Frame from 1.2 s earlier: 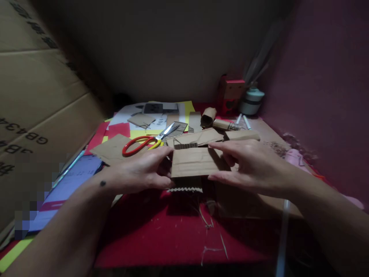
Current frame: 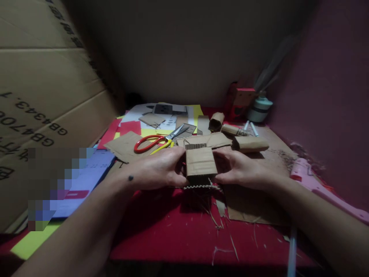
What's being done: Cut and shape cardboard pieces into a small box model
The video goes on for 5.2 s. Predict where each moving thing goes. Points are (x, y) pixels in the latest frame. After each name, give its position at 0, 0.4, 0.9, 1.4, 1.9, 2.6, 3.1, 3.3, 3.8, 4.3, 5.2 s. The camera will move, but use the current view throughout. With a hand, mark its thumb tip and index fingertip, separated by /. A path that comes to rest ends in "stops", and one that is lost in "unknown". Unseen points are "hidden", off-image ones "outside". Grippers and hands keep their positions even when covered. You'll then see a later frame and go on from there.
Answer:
left hand: (189, 181)/(196, 167) (191, 179)/(199, 162) (196, 178)/(199, 164) (192, 180)/(200, 159) (187, 180)/(197, 162) (193, 181)/(201, 160) (182, 145)/(181, 143) (199, 145)/(205, 133) (209, 162)/(219, 155) (209, 163)/(216, 156) (210, 165)/(216, 159)
right hand: (211, 179)/(199, 160) (215, 179)/(206, 165) (219, 182)/(206, 167) (218, 181)/(206, 166) (218, 180)/(204, 164) (218, 181)/(205, 164) (219, 181)/(206, 167) (218, 181)/(208, 167) (218, 180)/(203, 166) (215, 179)/(210, 168) (217, 165)/(207, 162)

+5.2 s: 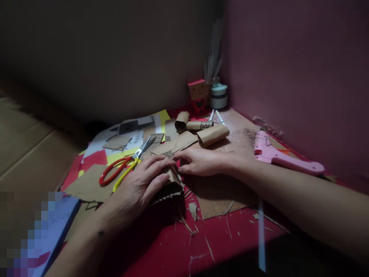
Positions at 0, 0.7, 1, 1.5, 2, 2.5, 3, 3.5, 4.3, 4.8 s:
left hand: (169, 176)/(178, 165) (174, 186)/(177, 166) (174, 186)/(178, 168) (176, 183)/(180, 168) (177, 184)/(181, 167) (176, 183)/(181, 169) (176, 186)/(182, 171) (178, 186)/(181, 171) stops
right hand: (183, 170)/(174, 171) (181, 174)/(169, 169) (181, 175)/(171, 170) (183, 165)/(174, 167) (181, 166)/(172, 168) (173, 168)/(166, 168) (168, 172)/(161, 169) (169, 170)/(160, 169) (174, 172)/(161, 168) (180, 176)/(162, 168)

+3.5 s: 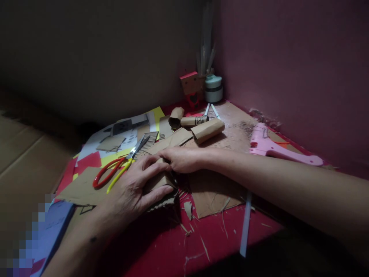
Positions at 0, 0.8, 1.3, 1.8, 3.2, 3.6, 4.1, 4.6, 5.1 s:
right hand: (163, 170)/(154, 169) (168, 171)/(155, 168) (174, 175)/(156, 168) (176, 186)/(158, 178) (175, 158)/(165, 152) (168, 161)/(169, 160) (167, 161)/(167, 160) (163, 160)/(168, 159) (160, 162)/(167, 159)

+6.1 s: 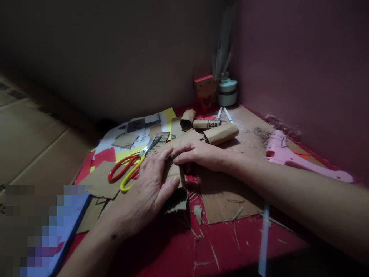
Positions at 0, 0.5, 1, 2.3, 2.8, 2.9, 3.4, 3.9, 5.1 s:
small folded cardboard box: (172, 184) (173, 183) (171, 182) (166, 182) (165, 183) (165, 183) (165, 183) (164, 183) (162, 187)
left hand: (178, 177)/(175, 148) (179, 177)/(181, 155) (175, 175)/(170, 146) (164, 195)/(162, 193) (168, 197)/(163, 193) (170, 195)/(163, 192) (170, 195)/(162, 192) (169, 197)/(163, 194) (166, 202)/(165, 183)
right hand: (174, 161)/(172, 165) (172, 163)/(170, 168) (173, 187)/(164, 173) unknown

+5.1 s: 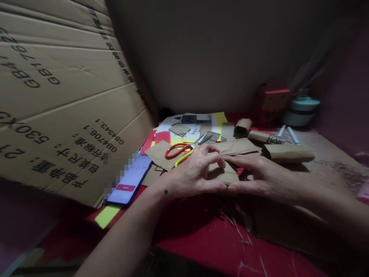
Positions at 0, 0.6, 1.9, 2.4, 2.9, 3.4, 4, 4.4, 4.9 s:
small folded cardboard box: (223, 176) (223, 177) (222, 178) (222, 178) (221, 178) (221, 178) (219, 178) (222, 179) (237, 180)
left hand: (228, 191)/(227, 174) (216, 177)/(226, 174) (207, 192)/(219, 164) (215, 194)/(225, 164) (217, 182)/(222, 163) (216, 185)/(225, 161) (215, 188)/(215, 170) (214, 193)/(216, 169) (226, 167)/(221, 164)
right hand: (229, 188)/(217, 167) (229, 190)/(215, 160) (230, 187)/(217, 159) (229, 187)/(215, 159) (230, 190)/(216, 159) (230, 189)/(219, 157) (230, 190)/(219, 165) (230, 188)/(218, 163) (240, 164)/(231, 166)

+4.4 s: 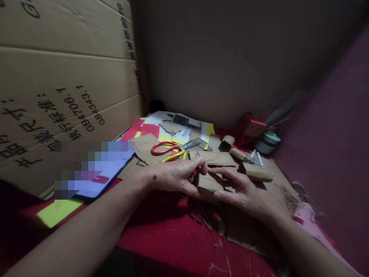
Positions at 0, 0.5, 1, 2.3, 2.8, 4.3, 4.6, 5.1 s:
small folded cardboard box: (210, 186) (224, 189) (231, 188) (213, 178) (213, 181) (230, 179) (228, 178) (222, 168)
left hand: (201, 198)/(206, 176) (219, 176)/(213, 173) (227, 167)/(219, 175) (206, 190)/(208, 176) (211, 180)/(209, 174) (209, 188)/(219, 164) (205, 189)/(219, 165) (217, 181)/(218, 144)
right hand: (215, 195)/(208, 171) (229, 175)/(219, 175) (234, 168)/(216, 169) (223, 192)/(214, 175) (222, 194)/(215, 175) (255, 182)/(243, 166) (253, 183)/(242, 165) (227, 181)/(226, 164)

